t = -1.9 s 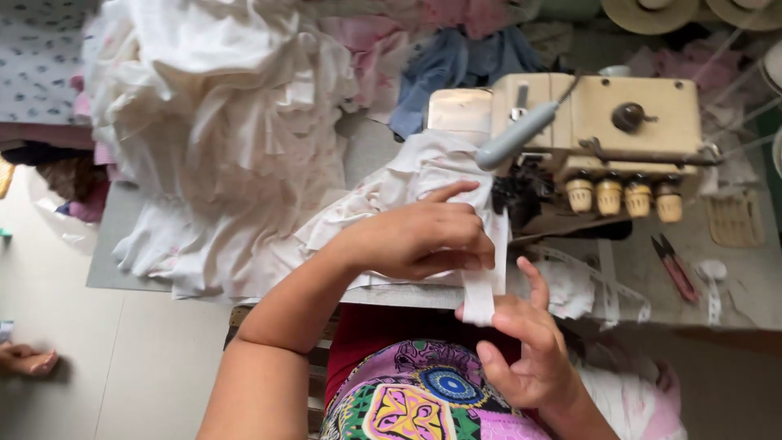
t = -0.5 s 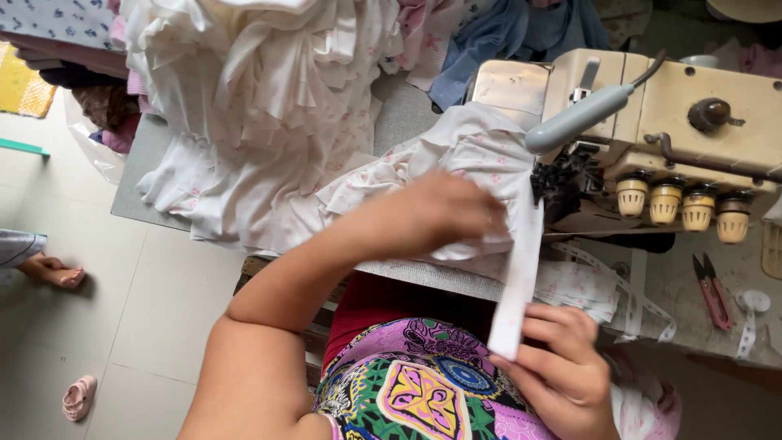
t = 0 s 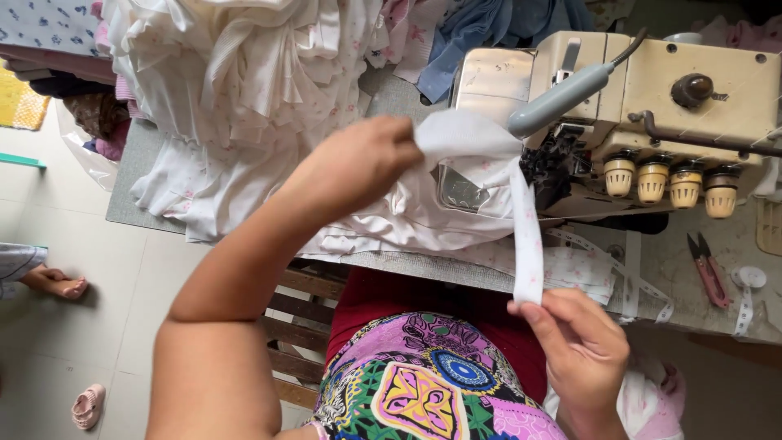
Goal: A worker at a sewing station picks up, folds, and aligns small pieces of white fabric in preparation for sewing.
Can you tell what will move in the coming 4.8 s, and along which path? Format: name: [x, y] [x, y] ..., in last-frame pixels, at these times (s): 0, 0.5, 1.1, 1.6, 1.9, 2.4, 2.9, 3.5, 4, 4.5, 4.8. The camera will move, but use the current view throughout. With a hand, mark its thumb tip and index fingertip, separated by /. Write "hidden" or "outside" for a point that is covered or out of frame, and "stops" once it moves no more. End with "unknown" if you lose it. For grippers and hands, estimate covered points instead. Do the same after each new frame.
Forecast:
white floral fabric garment piece: [446, 171] [462, 225] [459, 220] [456, 211] [460, 244] [470, 234] [452, 208] [458, 232] [460, 222] [475, 153] [448, 165]
narrow white fabric strip: [527, 235] [512, 234] [499, 239] [496, 230] [511, 250] [516, 253] [524, 216] [513, 251] [520, 245] hidden hidden
left hand: [415, 169]/[418, 158] [479, 295]/[485, 300] [441, 334]/[436, 324] [434, 321]/[438, 312] [478, 252]/[476, 242] [485, 259]/[478, 242] [489, 205]/[472, 184] [417, 270]/[435, 201] [421, 211]/[429, 188] [438, 118]/[451, 92] [394, 225]/[405, 170]
right hand: [523, 306]/[522, 300] [478, 304]/[476, 309] [511, 278]/[513, 256] [469, 285]/[462, 275] [499, 332]/[501, 325] [494, 347]/[509, 343] [504, 261]/[520, 262] [478, 342]/[492, 340] [494, 339]/[506, 328] [508, 229]/[523, 223] [525, 228]/[534, 203]

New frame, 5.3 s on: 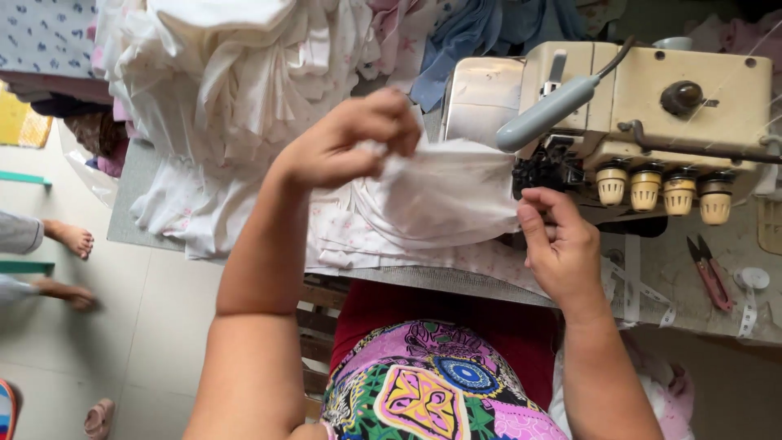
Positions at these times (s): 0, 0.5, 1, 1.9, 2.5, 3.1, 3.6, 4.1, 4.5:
white floral fabric garment piece: [446, 196] [440, 203] [459, 226] [470, 176] [470, 214] [466, 171] [456, 184] [461, 188] [453, 194]
left hand: [384, 157]/[377, 169] [372, 266]/[383, 279] [416, 253]/[400, 267] [471, 168]/[467, 163] [455, 241]/[473, 242] [430, 221]/[451, 195] [459, 257]/[448, 252] [463, 273]/[453, 271] [488, 307]/[485, 303]
right hand: [524, 212]/[524, 197] [465, 253]/[448, 237] [483, 339]/[477, 327] [516, 253]/[515, 245] [512, 342]/[495, 332] [516, 236]/[508, 228] [532, 229]/[509, 225] [529, 261]/[508, 246] [517, 258]/[502, 257]

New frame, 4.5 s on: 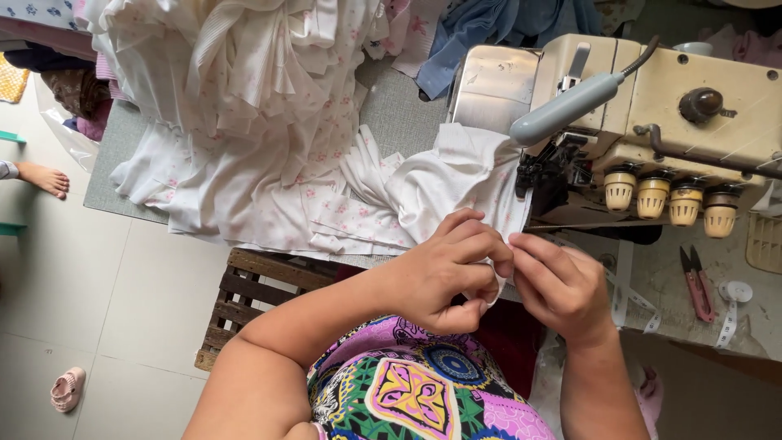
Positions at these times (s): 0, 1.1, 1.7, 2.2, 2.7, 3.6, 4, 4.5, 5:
white floral fabric garment piece: [458, 186] [461, 181] [458, 167] [459, 176] [458, 164] [463, 160] [460, 154] [438, 167] [476, 238]
left hand: [488, 304]/[484, 299] [481, 244]/[497, 234] [479, 238]/[481, 237] [492, 237]/[518, 213] [508, 217]/[530, 195] [506, 208]/[514, 198] [501, 201]/[510, 194] [453, 204]/[461, 172] [488, 216]/[480, 174]
right hand: [518, 256]/[503, 254] [515, 259]/[503, 256] [545, 235]/[513, 214] [514, 277]/[507, 272] [514, 251]/[509, 249] [512, 240]/[507, 239] [510, 234]/[503, 233] [518, 253]/[513, 254] [563, 242]/[581, 240]

